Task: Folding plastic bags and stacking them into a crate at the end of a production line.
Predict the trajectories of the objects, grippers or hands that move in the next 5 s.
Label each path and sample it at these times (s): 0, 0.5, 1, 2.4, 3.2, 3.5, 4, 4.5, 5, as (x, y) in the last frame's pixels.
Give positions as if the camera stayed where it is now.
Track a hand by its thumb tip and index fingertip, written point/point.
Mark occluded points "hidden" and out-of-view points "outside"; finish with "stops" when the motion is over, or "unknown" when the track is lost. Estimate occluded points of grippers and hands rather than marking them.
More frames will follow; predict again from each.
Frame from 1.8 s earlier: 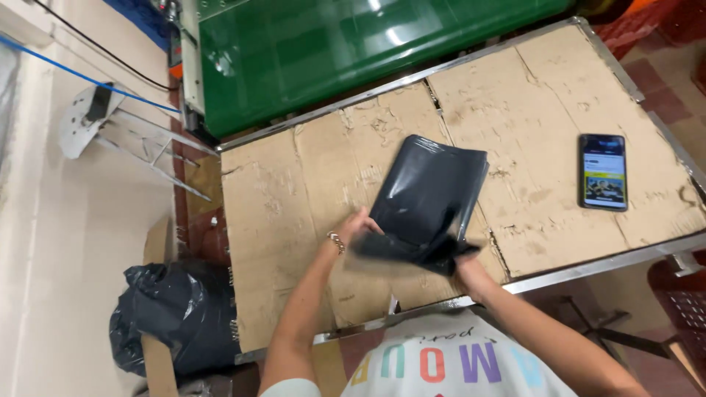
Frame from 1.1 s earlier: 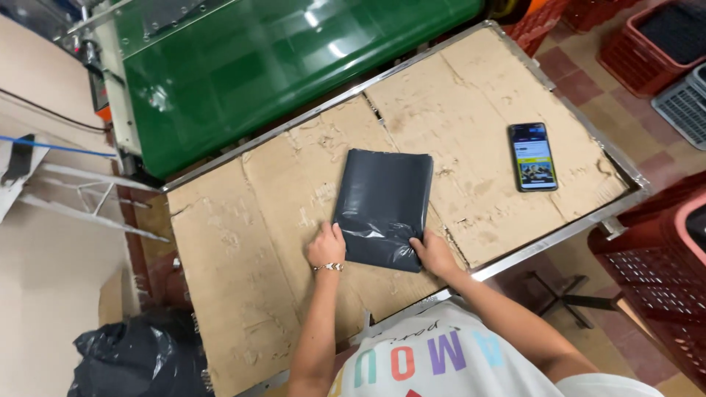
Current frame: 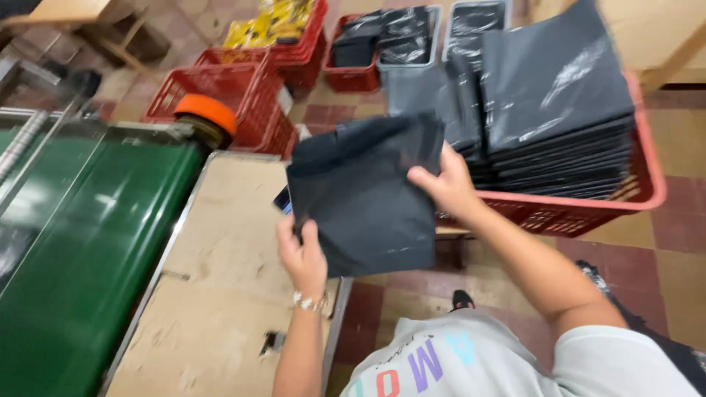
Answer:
black plastic bag: (366, 196) (467, 74) (427, 116) (421, 153) (421, 153) (421, 153) hidden hidden hidden
left hand: (309, 222)/(306, 217) (428, 59)/(421, 68) (419, 98)/(402, 92) outside outside outside outside outside outside
right hand: (410, 170)/(414, 146) (540, 4)/outside (446, 62)/(456, 52) (264, 335)/(253, 315) stops

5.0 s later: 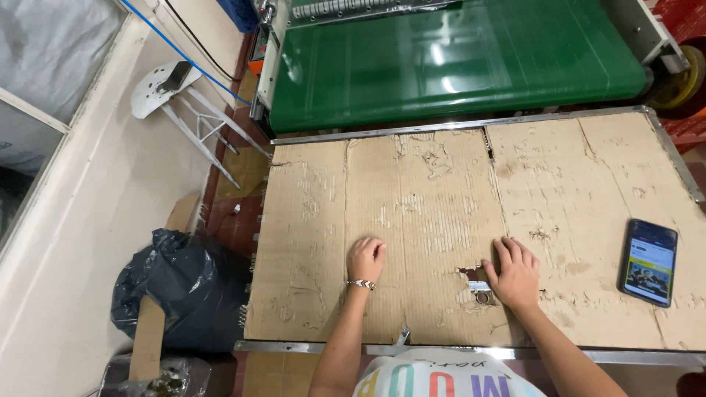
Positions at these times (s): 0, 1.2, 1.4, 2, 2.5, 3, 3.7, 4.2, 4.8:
black plastic bag: (391, 34) (391, 34) (391, 34) (383, 105) (385, 207) (398, 166) (401, 185) (397, 184) (409, 206)
left hand: (384, 244)/(382, 246) (366, 128)/(382, 128) (362, 130)/(378, 130) (358, 198)/(351, 193) (284, 257)/(280, 248) (302, 232)/(284, 239) (310, 271)/(305, 279) (303, 268)/(303, 283) (326, 254)/(306, 264)
right hand: (484, 261)/(495, 241) (435, 216)/(435, 205) (435, 216)/(435, 206) (481, 189)/(511, 166) (534, 285)/(523, 276) (529, 218)/(515, 225) (521, 243)/(528, 248) (519, 245)/(529, 253) (523, 241)/(526, 242)

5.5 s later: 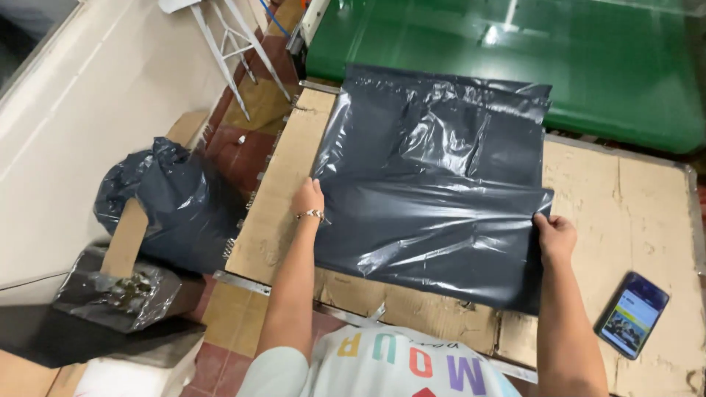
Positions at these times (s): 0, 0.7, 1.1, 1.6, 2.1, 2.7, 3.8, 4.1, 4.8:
black plastic bag: (432, 193) (425, 217) (435, 212) (427, 198) (425, 193) (426, 203) (423, 228) (420, 228) (421, 203)
left hand: (317, 180)/(313, 187) (316, 218)/(299, 223) (329, 186)/(322, 181) (421, 194)/(421, 161) (427, 178)/(428, 156) (440, 177)/(446, 153) (340, 169)/(339, 149) (321, 145)/(322, 134) (342, 148)/(337, 148)
right hand: (537, 216)/(542, 223) (537, 260)/(531, 264) (544, 227)/(559, 219) (457, 199)/(467, 176) (518, 123)/(546, 122) (518, 152)/(532, 146) (532, 205)/(524, 199) (549, 202)/(529, 199) (547, 197)/(547, 193)

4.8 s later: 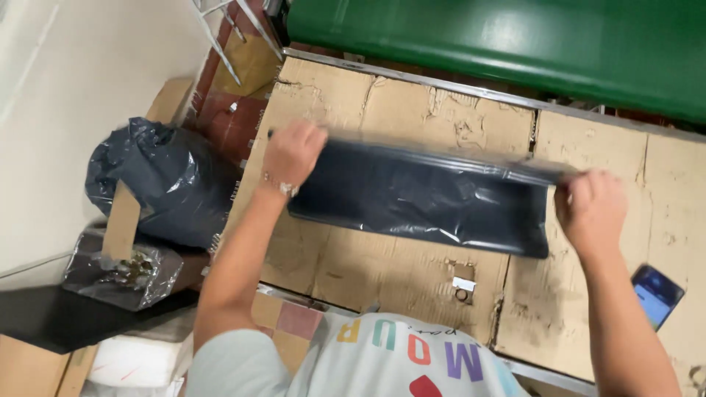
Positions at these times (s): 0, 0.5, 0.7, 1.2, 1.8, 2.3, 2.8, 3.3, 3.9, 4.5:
black plastic bag: (417, 196) (421, 205) (422, 199) (427, 195) (429, 201) (460, 215) (461, 223) (494, 252) outside outside
left hand: (327, 136)/(323, 135) (366, 233)/(368, 211) (388, 212)/(386, 182) (419, 199)/(412, 156) (360, 240)/(355, 237) (399, 184)/(404, 203) (423, 195)/(408, 186) (489, 228)/(488, 218) outside outside
right hand: (560, 188)/(560, 184) (457, 257)/(460, 230) (429, 222)/(441, 192) (431, 179)/(449, 153) (366, 252)/(377, 216) (458, 247)/(444, 253) (460, 288)/(462, 287) (486, 324)/(493, 320) outside outside

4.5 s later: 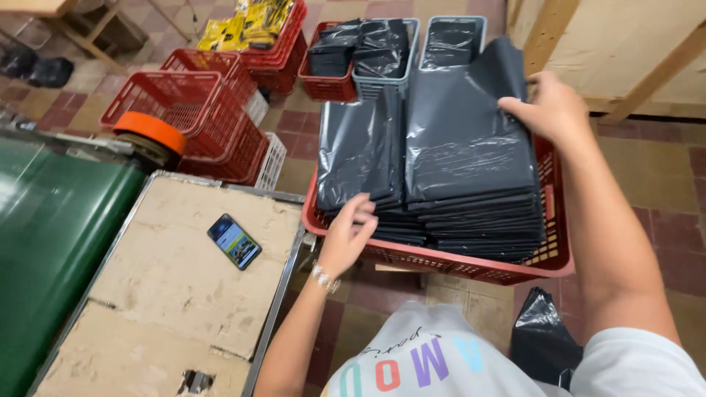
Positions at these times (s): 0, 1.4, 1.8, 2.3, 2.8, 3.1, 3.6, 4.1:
left hand: (372, 223)/(365, 198) outside outside outside outside outside outside outside
right hand: (502, 100)/(533, 82) (185, 349)/(180, 322) (194, 338)/(183, 326) (201, 352)/(196, 342) (255, 243)/(246, 236) (255, 236)/(250, 229) (185, 381)/(181, 372) (181, 385)/(185, 377)

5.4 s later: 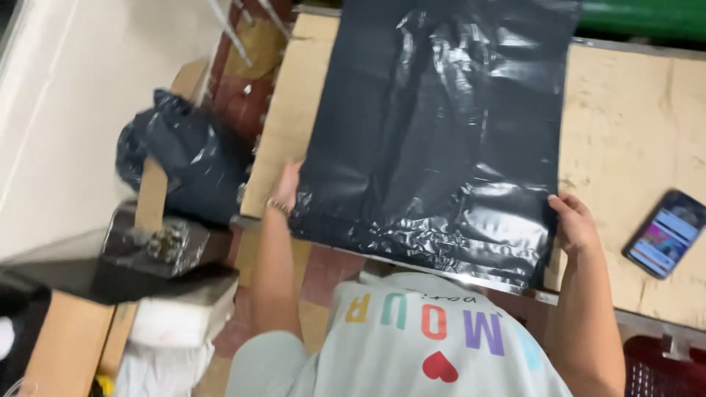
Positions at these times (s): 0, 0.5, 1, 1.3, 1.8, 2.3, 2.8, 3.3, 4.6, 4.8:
black plastic bag: (436, 138) (438, 150) (457, 108) (441, 71) (444, 103) (442, 127) (440, 134) (430, 137) (435, 176) (439, 178)
left hand: (289, 157)/(307, 156) (277, 186)/(279, 178) (269, 41)/(276, 35) (323, 138)/(309, 143) (308, 176)/(303, 180) (415, 230)/(411, 205) (414, 168)/(412, 135) (421, 113)/(420, 83) (307, 100)/(315, 69) (364, 73)/(360, 52)
right hand: (549, 195)/(553, 194) (604, 224)/(608, 211) unknown

